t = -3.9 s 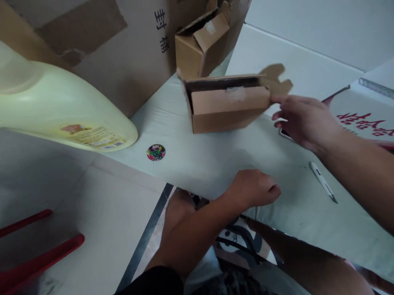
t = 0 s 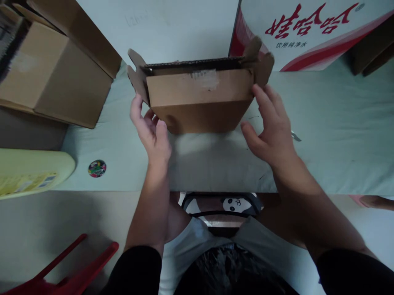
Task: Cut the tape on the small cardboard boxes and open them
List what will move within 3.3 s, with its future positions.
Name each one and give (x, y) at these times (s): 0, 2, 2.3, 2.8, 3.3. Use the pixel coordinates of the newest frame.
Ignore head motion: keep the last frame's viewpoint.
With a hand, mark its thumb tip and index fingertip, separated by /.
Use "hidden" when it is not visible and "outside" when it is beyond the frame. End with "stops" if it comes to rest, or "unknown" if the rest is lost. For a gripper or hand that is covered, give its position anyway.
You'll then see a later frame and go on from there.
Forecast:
small narrow cardboard box: (200, 95) (243, 115) (245, 126) (241, 126) (234, 114)
left hand: (163, 129)/(138, 93) (202, 174)/(177, 145) (196, 173)/(191, 135) (166, 147)/(195, 136) (171, 149)/(196, 135)
right hand: (240, 125)/(244, 89) (284, 128)/(267, 110) (279, 161)/(261, 125) (301, 113)/(279, 124) (286, 136)/(263, 92)

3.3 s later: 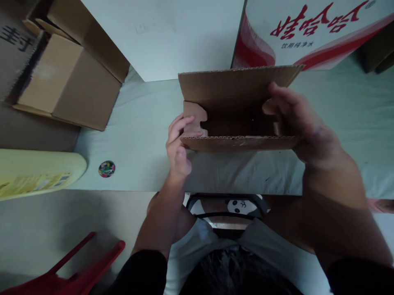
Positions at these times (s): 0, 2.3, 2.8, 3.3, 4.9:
small narrow cardboard box: (239, 115) (234, 121) (234, 121) (234, 121) (247, 133)
left hand: (178, 150)/(202, 136) (193, 142)/(192, 116) (193, 142)/(193, 115) (193, 140)/(192, 115) (203, 146)/(207, 125)
right hand: (294, 137)/(269, 94) (269, 136)/(272, 119) (276, 141)/(274, 131) (273, 113)/(275, 114) unknown

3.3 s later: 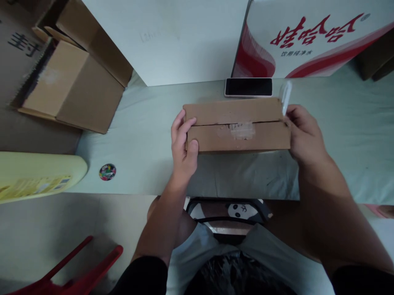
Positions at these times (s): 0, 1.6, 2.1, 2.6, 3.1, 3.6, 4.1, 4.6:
small narrow cardboard box: (236, 125) (250, 138) (249, 134) (248, 134) (248, 132) (249, 131) (227, 120) (223, 97)
white utility knife: (286, 98) hidden (368, 125) (346, 154) (338, 142) (355, 137) (312, 134) (298, 147)
left hand: (196, 144)/(195, 120) (205, 150)/(210, 129) (205, 148)/(209, 127) (205, 146)/(209, 127) (204, 145)/(210, 125) (206, 146)/(211, 124) (171, 134)/(176, 124) (182, 127)/(206, 137)

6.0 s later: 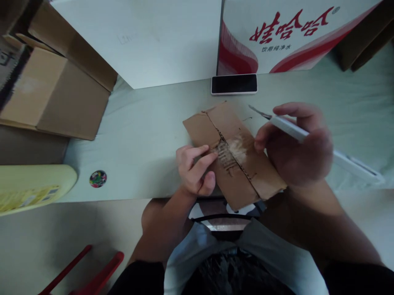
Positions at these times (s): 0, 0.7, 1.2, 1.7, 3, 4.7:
white utility knife: (317, 145) (301, 152) (297, 173) (302, 171) (304, 179) (305, 169)
left hand: (210, 173)/(220, 154) (215, 168)/(218, 155) stops
right hand: (303, 130)/(274, 119) (260, 140)/(248, 147) (238, 160)/(240, 151) (241, 158)/(243, 157) (239, 162)/(241, 161) (252, 150)/(239, 144)

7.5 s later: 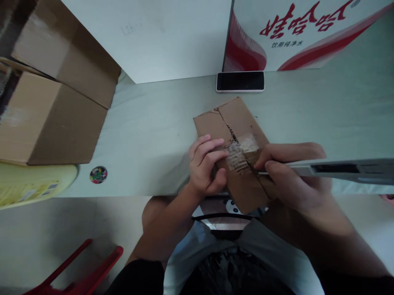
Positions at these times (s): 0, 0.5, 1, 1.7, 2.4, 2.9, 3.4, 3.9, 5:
small narrow cardboard box: (239, 154) (241, 156) (234, 156) (213, 138) (213, 113) (211, 113) (212, 113) (218, 112) (219, 115)
white utility knife: hidden hidden (282, 119) (290, 136) stops
left hand: (224, 169)/(228, 155) (222, 169)/(226, 156) (204, 161)/(211, 155) unknown

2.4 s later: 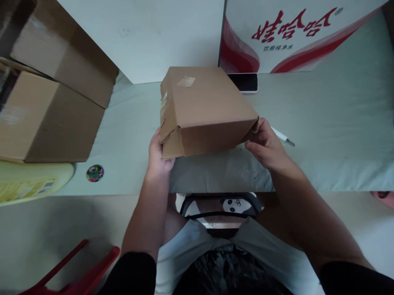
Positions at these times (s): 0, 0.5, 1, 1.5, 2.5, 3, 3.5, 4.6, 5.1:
left hand: (170, 129)/(168, 132) (165, 128)/(161, 135) (164, 127)/(164, 132) (164, 129)/(164, 134) (162, 131)/(161, 137) (164, 133)/(164, 135) (169, 131)/(168, 137) (164, 132)/(163, 142) (169, 132)/(165, 134)
right hand: (241, 144)/(257, 134) (240, 143)/(254, 135) (239, 139)/(258, 131) (241, 135)/(256, 127) (250, 129)/(249, 126) (248, 131)/(245, 124) (245, 128)/(239, 128) (246, 137)/(242, 127) (251, 123)/(246, 116)

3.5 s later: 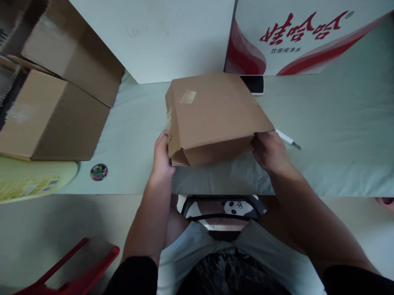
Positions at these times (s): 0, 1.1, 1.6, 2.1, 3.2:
small narrow cardboard box: (217, 119) (214, 119) (213, 113) (216, 116) (199, 119)
left hand: (174, 132)/(173, 138) (169, 132)/(167, 142) (174, 133)/(170, 134) (182, 135)/(179, 132) (141, 134)/(130, 130)
right hand: (251, 131)/(244, 130) (251, 140)/(248, 129) (257, 125)/(252, 118) unknown

